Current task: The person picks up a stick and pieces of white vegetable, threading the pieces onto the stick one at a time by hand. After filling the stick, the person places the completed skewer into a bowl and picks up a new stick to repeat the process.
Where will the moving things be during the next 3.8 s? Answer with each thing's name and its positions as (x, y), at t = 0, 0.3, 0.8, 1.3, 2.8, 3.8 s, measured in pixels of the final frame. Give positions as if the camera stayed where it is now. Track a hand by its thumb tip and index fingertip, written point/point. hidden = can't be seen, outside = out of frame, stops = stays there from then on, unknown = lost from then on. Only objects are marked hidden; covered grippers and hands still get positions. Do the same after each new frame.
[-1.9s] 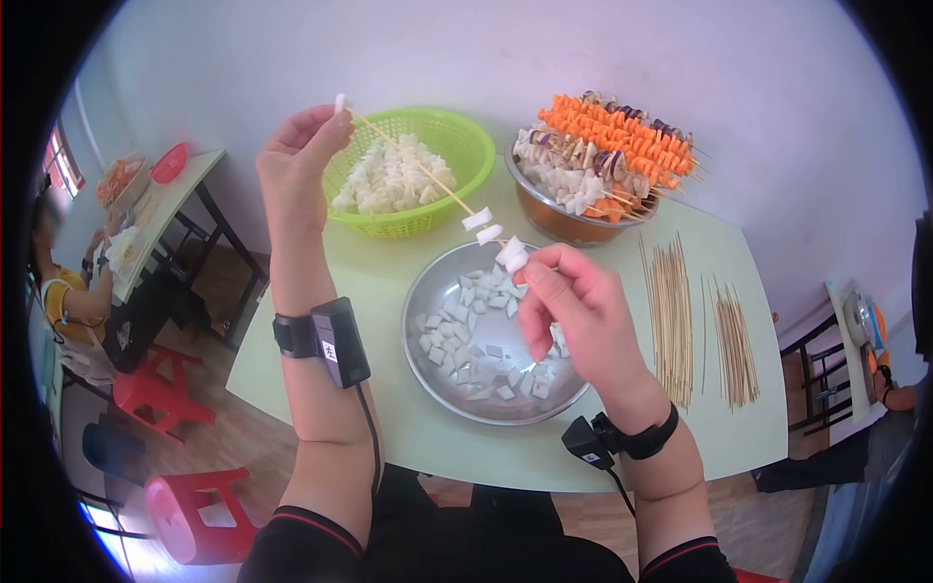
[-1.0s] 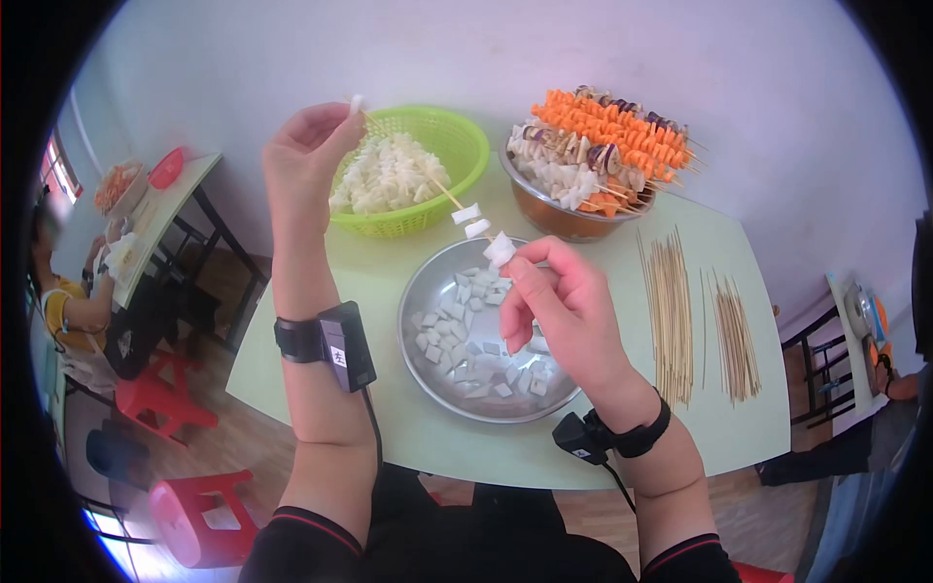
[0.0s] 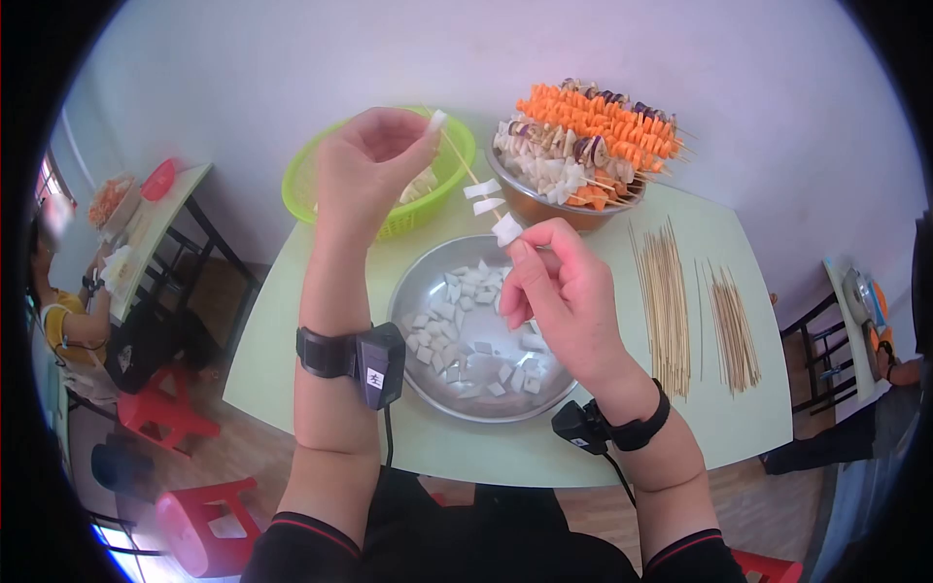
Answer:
bamboo skewer with white vegetable pieces: (466, 168) (486, 156) (500, 149) (540, 148) (422, 175) (422, 175)
white vegetable piece: (437, 121) (477, 138) (495, 146) (533, 143) (435, 190) (439, 190)
left hand: (433, 136)/(422, 129) (469, 155)/(458, 144) (486, 161)/(479, 152) (507, 306)/(512, 280) (315, 119)/(313, 110) (306, 119)/(293, 107)
right hand: (517, 254)/(511, 260) (534, 241)/(529, 246) (550, 228)/(543, 234) (599, 209)/(586, 216) (534, 259)/(527, 264) (537, 260)/(533, 266)

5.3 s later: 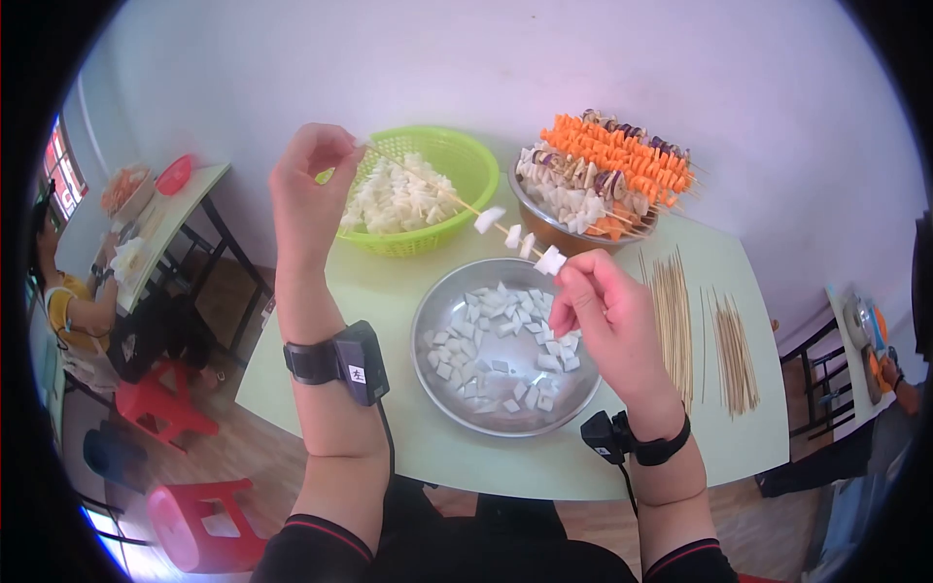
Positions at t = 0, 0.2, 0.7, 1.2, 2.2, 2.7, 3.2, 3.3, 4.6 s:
bamboo skewer with white vegetable pieces: (472, 210) (475, 210) (480, 207) (473, 210) (461, 211) (464, 207) (492, 188) (494, 187) hidden
white vegetable piece: (488, 219) (483, 217) (491, 218) (483, 220) (472, 217) (472, 217) (497, 196) (497, 196) hidden
white vegetable piece: (362, 143) (359, 143) (372, 141) (365, 140) (357, 139) (391, 138) (469, 155) (469, 155) hidden
left hand: (359, 151)/(345, 155) (358, 151)/(343, 154) (370, 151)/(354, 154) (362, 147)/(344, 155) (354, 148)/(333, 159) (387, 148)/(363, 156) (458, 165)/(427, 173) (459, 166)/(426, 173) (549, 371)/(561, 360)
right hand: (570, 276)/(563, 289) (565, 278)/(559, 273) (575, 268)/(557, 303) (567, 277)/(553, 294) (556, 278)/(555, 270) (541, 286)/(523, 303) (562, 271)/(538, 295) (564, 269)/(539, 294) (760, 235)/(738, 260)

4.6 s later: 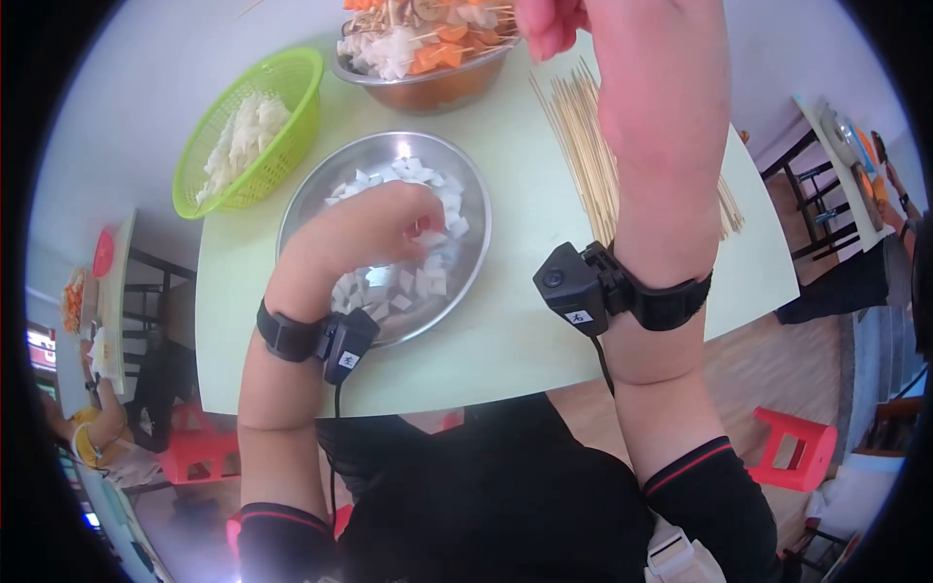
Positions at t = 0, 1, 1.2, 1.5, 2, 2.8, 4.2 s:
bamboo skewer with white vegetable pieces: hidden (277, 203) (434, 287) (418, 335) (386, 357) (385, 356) (365, 401)
white vegetable piece: hidden (295, 209) (479, 304) (467, 359) (424, 376) (422, 371) (375, 402)
white vegetable piece: hidden (250, 196) (456, 294) (448, 348) (404, 364) (404, 363) (360, 397)
white vegetable piece: (432, 238) (275, 262) (281, 274) (284, 279) (253, 313) (252, 320) (223, 348)
left hand: (424, 251)/(435, 232) (283, 270)/(270, 269) (281, 285)/(277, 280) (280, 290)/(283, 281) (253, 331)/(253, 319) (253, 338)/(249, 326) (232, 359)/(218, 352)
right hand: outside (638, 284)/(558, 297) (616, 353)/(579, 367) (575, 417)/(551, 413) (535, 423)/(510, 423) (526, 412)/(501, 417) (472, 421)/(462, 427)

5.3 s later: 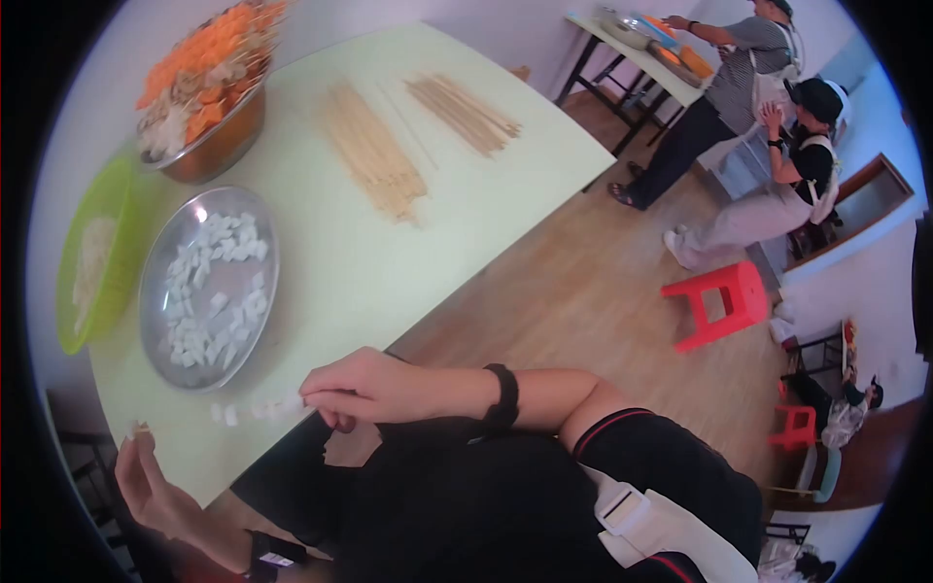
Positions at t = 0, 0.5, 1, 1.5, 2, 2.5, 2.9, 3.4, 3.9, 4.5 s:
bamboo skewer with white vegetable pieces: (223, 415) (226, 399) (216, 390) (244, 258) (263, 239) (261, 283) (252, 330) (253, 337) (256, 335) (255, 329)
white vegetable piece: (232, 415) (234, 399) (236, 389) (269, 272) (295, 254) (288, 287) (281, 328) (282, 337) (287, 337) (290, 334)
white vegetable piece: (217, 414) (222, 398) (223, 388) (257, 263) (280, 248) (274, 281) (267, 327) (268, 336) (274, 335) (276, 330)
white vegetable piece: (138, 429) (168, 398) (204, 388) (240, 248) (262, 234) (256, 278) (250, 324) (251, 332) (257, 328) (260, 323)
white vegetable piece: hidden hidden hidden hidden (255, 305) (187, 302) (152, 332) (151, 336) (148, 336) (147, 325)
left hand: (140, 442)/(131, 434) (170, 418)/(157, 412) (209, 410)/(196, 402) (174, 384)/(168, 372) (253, 315)/(254, 301) (194, 316)/(185, 305) (157, 346)/(147, 333) (156, 351)/(146, 340) (154, 350)/(143, 342) (153, 339)/(143, 328)
right hand: (317, 401)/(313, 409) (316, 396)/(315, 406) (310, 400)/(307, 406) (344, 312)/(333, 326) (370, 294)/(354, 307) (365, 315)/(354, 325) (358, 341)/(353, 353) stops

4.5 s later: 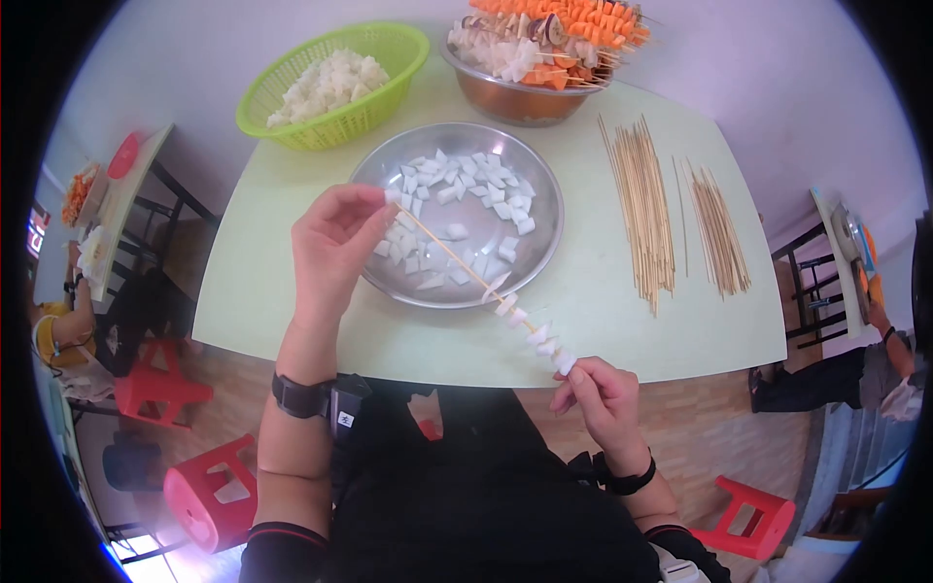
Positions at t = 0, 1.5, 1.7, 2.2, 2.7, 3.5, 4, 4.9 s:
bamboo skewer with white vegetable pieces: (487, 287) (445, 271) (441, 264) (422, 235) (426, 231) (549, 228) (544, 242) (494, 247)
white vegetable piece: (516, 318) (465, 302) (460, 291) (438, 258) (441, 253) (560, 248) (548, 261) (517, 279)
white vegetable piece: (506, 305) (453, 286) (448, 276) (427, 245) (429, 242) (552, 234) (543, 246) (508, 264)
white vegetable piece: (496, 287) (444, 269) (438, 263) hidden hidden (550, 213) (535, 226) (497, 243)
white vegetable piece: (392, 197) (383, 195) (378, 192) (405, 207) (411, 209) (543, 202) (531, 218) (487, 237)
white vegetable piece: hidden hidden hidden hidden hidden hidden (490, 237) (414, 161)
left hand: (389, 214)/(382, 195) (376, 212)/(369, 197) (373, 208)/(365, 196) (398, 227)/(392, 211) (405, 232)/(398, 210) (496, 261)/(506, 244) (478, 241)/(483, 227) (406, 169)/(411, 157)
right hand: (574, 371)/(558, 377) (514, 371)/(511, 361) (502, 364)/(497, 361) (489, 325)/(467, 344) (494, 320)/(471, 336) (594, 326)/(568, 337) (591, 339)/(567, 349) (567, 343)/(547, 352)

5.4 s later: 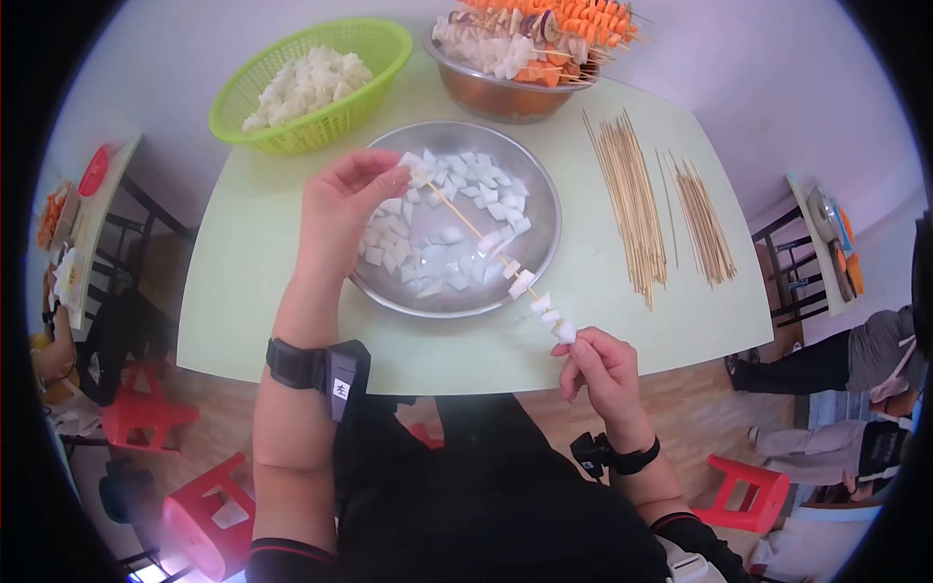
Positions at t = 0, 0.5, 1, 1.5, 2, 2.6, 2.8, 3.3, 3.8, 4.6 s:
bamboo skewer with white vegetable pieces: (493, 252) (492, 252) (492, 253) (484, 256) (472, 249) (455, 219) (448, 214) (448, 211) (503, 226) (500, 231)
white vegetable piece: (520, 284) (519, 285) (518, 287) (510, 285) (491, 272) (472, 240) (464, 237) (464, 235) (513, 244) hidden
white vegetable piece: (510, 268) (509, 269) (507, 271) (497, 271) (482, 252) (462, 226) (454, 222) (454, 221) (505, 230) hidden
white vegetable piece: (500, 251) (499, 252) (499, 253) (487, 253) (472, 232) (452, 204) (440, 202) (469, 208) (495, 213) hidden
white vegetable piece: (488, 242) (489, 242) (489, 243) (475, 243) (458, 232) (441, 198) (432, 193) (435, 191) (487, 200) hidden
white vegetable piece: (410, 163) (408, 163) (409, 164) (406, 162) (395, 160) (416, 166) (408, 162) (427, 177) (477, 190) hidden
left hand: (400, 174)/(396, 161) (401, 174)/(394, 160) (401, 175)/(394, 163) (399, 178)/(392, 161) (389, 173)/(381, 161) (402, 181)/(395, 168) (399, 178)/(392, 165) (417, 195)/(412, 179) (430, 232)/(436, 207) (437, 241)/(432, 231)
right hand: (577, 342)/(556, 354) (576, 343)/(555, 355) (573, 345)/(553, 355) (568, 348)/(549, 366) (553, 333)/(531, 350) (535, 307)/(513, 332) (527, 304)/(505, 329) (525, 302)/(502, 328) (564, 316)/(541, 333) (574, 323)/(557, 338)

